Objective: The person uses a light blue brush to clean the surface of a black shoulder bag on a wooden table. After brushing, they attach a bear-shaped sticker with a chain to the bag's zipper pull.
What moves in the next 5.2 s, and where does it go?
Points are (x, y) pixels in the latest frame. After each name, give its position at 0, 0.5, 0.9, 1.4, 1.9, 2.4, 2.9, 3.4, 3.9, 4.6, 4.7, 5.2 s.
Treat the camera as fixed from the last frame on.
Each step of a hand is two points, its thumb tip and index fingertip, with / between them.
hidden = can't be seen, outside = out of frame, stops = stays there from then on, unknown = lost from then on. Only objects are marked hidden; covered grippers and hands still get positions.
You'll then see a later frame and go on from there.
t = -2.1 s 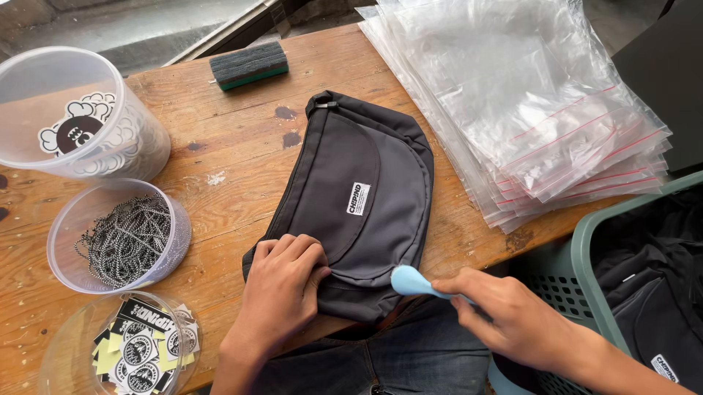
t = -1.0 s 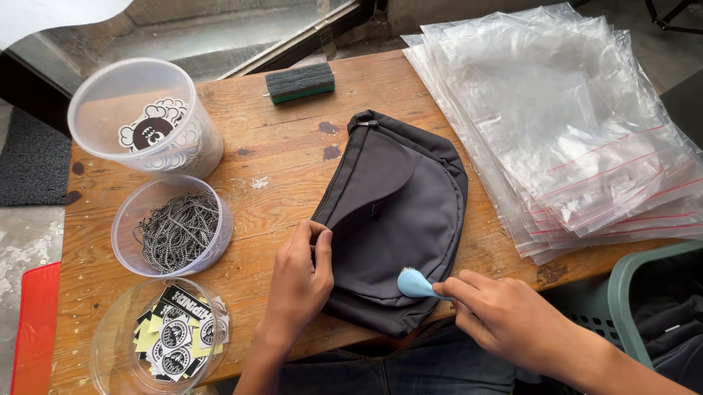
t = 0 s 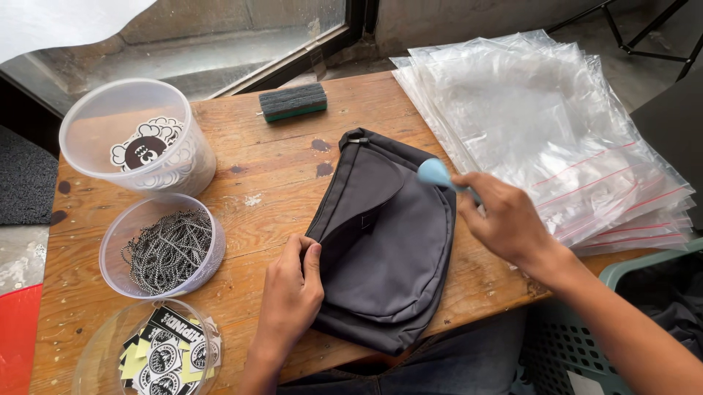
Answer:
light blue brush: (448, 181) (433, 192) (438, 178) (448, 163) (429, 261) (451, 264) (371, 295) (355, 327) (380, 318) (411, 185) (416, 164) (365, 205)
left hand: (315, 248)/(318, 257) (317, 248)/(318, 259) (318, 250)/(319, 260) (318, 250)/(319, 260) (318, 250)/(319, 259) (319, 246)/(323, 257) (315, 241)/(315, 257) (315, 242)/(315, 258) (345, 285)/(345, 295) (337, 287)/(313, 271) (337, 288)/(313, 272) (338, 287)/(313, 261)
right hand: (464, 199)/(455, 182) (447, 207)/(435, 194) (456, 187)/(442, 179) (459, 175)/(452, 164) (446, 269)/(432, 263) (469, 280)/(455, 267) (388, 308)/(371, 296) (375, 324)/(354, 324) (402, 316)/(381, 314) (427, 201)/(415, 189) (436, 183)/(423, 164) (381, 215)/(369, 205)

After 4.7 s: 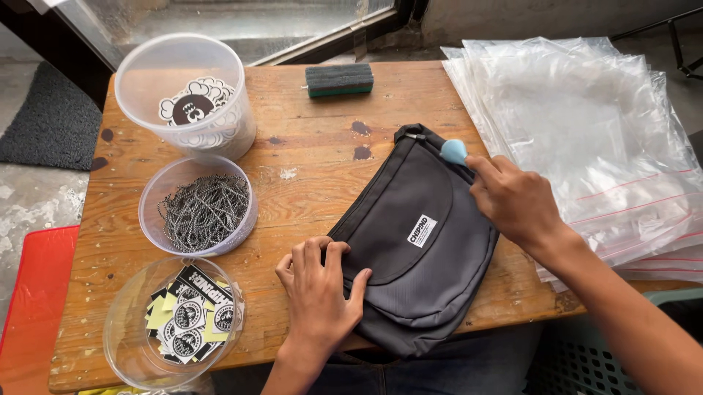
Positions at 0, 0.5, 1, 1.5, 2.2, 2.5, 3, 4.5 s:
light blue brush: (464, 159) (405, 194) (402, 224) (356, 290) (382, 312) (393, 284) (404, 308) (394, 319)
left hand: (367, 273)/(346, 253) (368, 272)/(347, 242) (324, 273)/(314, 242) (323, 305)/(298, 266) (320, 310)/(303, 277) (321, 310)/(303, 278) (331, 318)/(331, 300) (357, 342)/(341, 320)
right hand: (481, 182)/(470, 161) (420, 206)/(409, 194) (419, 236)/(405, 224) (376, 301)/(358, 290) (399, 318)/(380, 311) (412, 290)/(397, 283) (422, 318)/(406, 308) (416, 318)/(398, 316)

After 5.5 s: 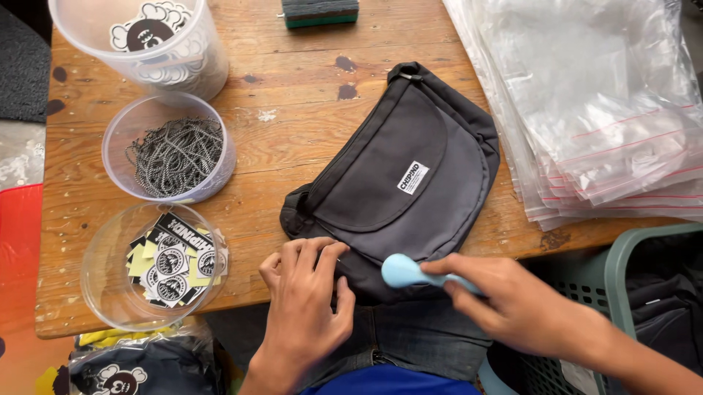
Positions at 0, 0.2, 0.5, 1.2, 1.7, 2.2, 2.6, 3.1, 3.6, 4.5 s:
black shoulder bag: (401, 184) (401, 189) (406, 183) (418, 177) (416, 178) (417, 177) (417, 176) (414, 178) (418, 179) (404, 186)
light blue brush: (425, 276) (437, 334) (431, 309) (528, 209) (511, 231) (502, 243) (488, 253) (544, 203) (513, 228) (555, 174)
left hand: (342, 284)/(347, 252) (379, 268)/(375, 244) (385, 270)/(383, 237) (441, 256)/(422, 242) (437, 249)/(434, 247) (441, 247)/(432, 252) (441, 249)/(435, 251) (482, 231)/(454, 223) (469, 212)/(455, 222) (461, 218)/(445, 227)
right hand: (445, 289)/(425, 271) (459, 332)/(432, 328) (448, 316)/(424, 304) (555, 236)/(543, 212) (534, 248)/(519, 226) (526, 257)/(510, 238) (509, 269)/(493, 246) (564, 222)/(557, 203) (531, 235)/(517, 227) (564, 192)/(560, 169)

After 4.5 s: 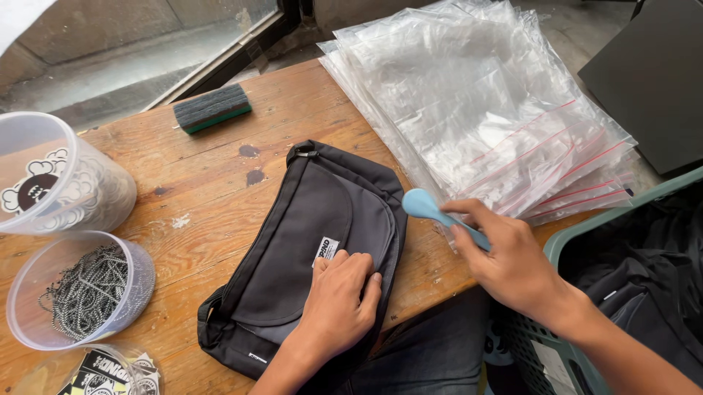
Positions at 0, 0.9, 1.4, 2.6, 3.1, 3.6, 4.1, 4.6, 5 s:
light blue brush: (442, 216) (391, 171) (380, 166) (384, 158) (350, 144) (320, 156) (364, 186) (406, 195) (418, 185)
left hand: (376, 276)/(361, 291) (368, 281)/(355, 294) (374, 276)/(360, 287) (326, 220)/(337, 204) (327, 225)/(337, 205) (326, 237)/(336, 197) (326, 234)/(336, 202) stops
right hand: (454, 231)/(445, 210) (407, 179)/(396, 173) (395, 173)/(386, 168) (401, 179)/(389, 170) (356, 152)/(354, 145) (334, 160)/(327, 157) (377, 187)/(367, 182) (421, 205)/(412, 196) (427, 194)/(425, 184)

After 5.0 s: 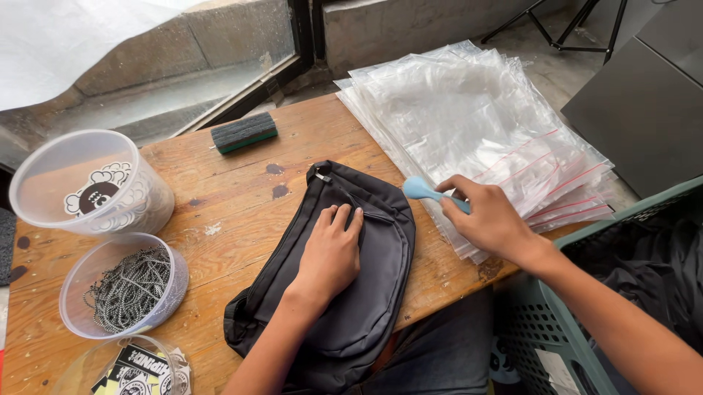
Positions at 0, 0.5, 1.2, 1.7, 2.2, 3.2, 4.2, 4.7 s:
black shoulder bag: (332, 273) (322, 285) (262, 219) (331, 255) (322, 253) (306, 249) (316, 249) (321, 250)
light blue brush: (433, 194) (381, 184) (365, 291) (408, 333) (345, 313) (302, 203) (308, 171) (290, 201)
left hand: (351, 241)/(361, 212) (335, 267)/(325, 237) (104, 252)/(205, 188) (293, 311)/(266, 272) (303, 341)/(255, 296) (276, 334)/(247, 304) (278, 341)/(255, 307) (282, 345)/(263, 309)
right hand: (441, 202)/(438, 194) (370, 230)/(403, 201) (367, 233)/(396, 241) (406, 314)/(413, 312) (364, 314)/(354, 305) (317, 211)/(310, 202) (319, 175)/(315, 169) (298, 203)/(297, 197)

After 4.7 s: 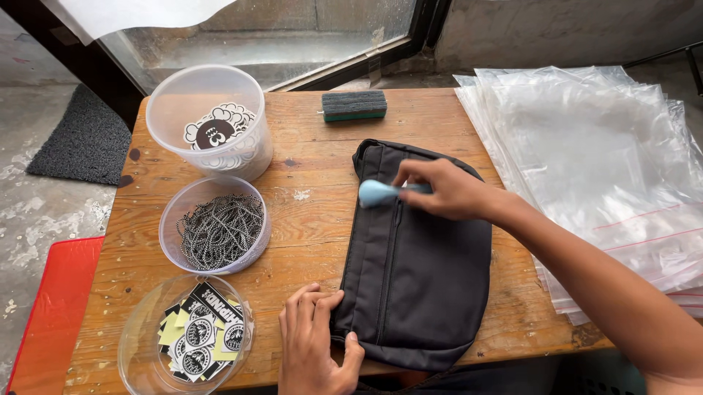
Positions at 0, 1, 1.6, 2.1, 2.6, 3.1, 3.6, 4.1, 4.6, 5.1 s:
black shoulder bag: (417, 256) (417, 258) (417, 260) (419, 258) (422, 258) (430, 297) (425, 297) (424, 307) (417, 293) (435, 267)
light blue brush: (392, 192) (416, 138) (432, 153) (458, 160) (465, 169) (470, 228) (458, 218) (522, 263) (547, 387) (521, 289)
left hand: (353, 339)/(343, 297) (352, 339)/(343, 300) (353, 341)/(342, 300) (353, 340)/(343, 298) (413, 175)/(417, 155) (417, 206)/(413, 202) (414, 200)/(407, 204) (415, 198)/(407, 201) (405, 175)/(396, 179) (424, 299)/(428, 252)
right hand: (401, 197)/(400, 191) (423, 151)/(421, 142) (440, 163)/(441, 156) (465, 170)/(465, 163) (472, 178)/(466, 162) (483, 238)/(471, 229) (472, 227)/(463, 222) (541, 272)/(528, 270) (558, 390)/(538, 389) (534, 304)/(520, 290)

